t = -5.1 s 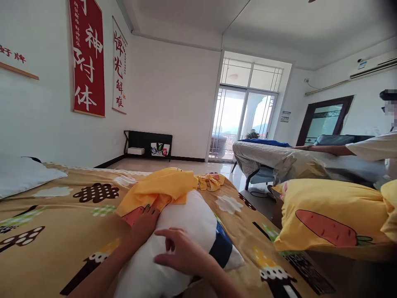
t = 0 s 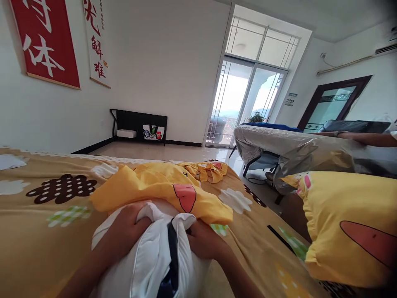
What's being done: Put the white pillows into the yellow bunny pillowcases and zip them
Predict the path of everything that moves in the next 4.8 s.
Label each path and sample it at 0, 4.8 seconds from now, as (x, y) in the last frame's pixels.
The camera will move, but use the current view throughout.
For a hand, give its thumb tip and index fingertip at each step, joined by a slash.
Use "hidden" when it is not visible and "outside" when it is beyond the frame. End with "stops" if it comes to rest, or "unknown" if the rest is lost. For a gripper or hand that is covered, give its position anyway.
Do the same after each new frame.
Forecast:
white pillow with navy stripe: (155, 248) (118, 288)
yellow bunny pillowcase: (161, 189) (147, 188)
left hand: (149, 216)/(145, 223) (131, 199)/(127, 199)
right hand: (178, 232)/(178, 236) (148, 225)/(150, 227)

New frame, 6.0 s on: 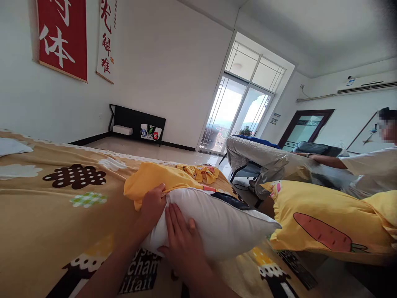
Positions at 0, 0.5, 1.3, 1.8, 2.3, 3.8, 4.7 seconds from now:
white pillow with navy stripe: (211, 223) (217, 207) (219, 207) (224, 191) (236, 195) (214, 257) (160, 278)
yellow bunny pillowcase: (158, 180) (174, 167) (172, 174) (174, 172) (175, 168) (129, 195) (139, 188)
left hand: (163, 193)/(165, 194) (170, 188)/(170, 183) (165, 198)/(164, 200) (176, 207)/(181, 204) (185, 217)/(195, 211) (171, 226)/(180, 229) (205, 204)/(210, 210)
right hand: (155, 242)/(165, 213) (190, 203)/(196, 184) (178, 225)/(173, 208) (186, 203)/(181, 198) (197, 215)/(191, 209) (237, 237)/(238, 210) (186, 266)/(184, 256)

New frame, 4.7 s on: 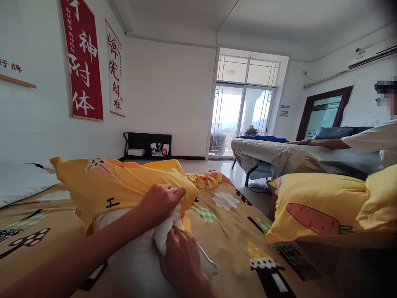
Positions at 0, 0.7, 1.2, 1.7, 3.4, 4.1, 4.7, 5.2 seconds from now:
white pillow with navy stripe: (146, 252) (198, 205) (174, 255) (177, 251) (119, 227) (134, 205) (145, 215) (143, 216)
yellow bunny pillowcase: (121, 186) (192, 163) (167, 201) (169, 194) (113, 184) (76, 235) (88, 230) (95, 224)
left hand: (172, 195)/(175, 199) (152, 186)/(152, 186) (137, 231)/(140, 233) (178, 207)/(177, 192) (94, 225)/(94, 226) (104, 219)/(95, 225) (127, 208)/(120, 218) (144, 222)/(140, 232)
right hand: (166, 246)/(166, 239) (168, 199)/(165, 187) (123, 284)/(124, 268) outside/(186, 293) (91, 243)/(103, 229) (94, 218)/(85, 215) (142, 231)/(150, 188) unknown

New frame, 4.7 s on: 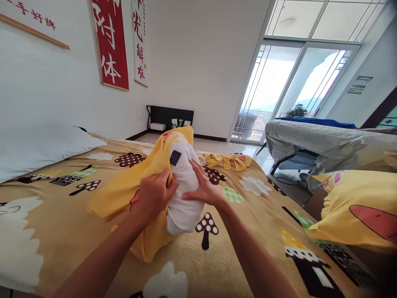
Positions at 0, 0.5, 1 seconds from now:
yellow bunny pillowcase: (136, 190) (144, 188) hidden
left hand: (168, 177)/(162, 186) (188, 193)/(184, 202) unknown

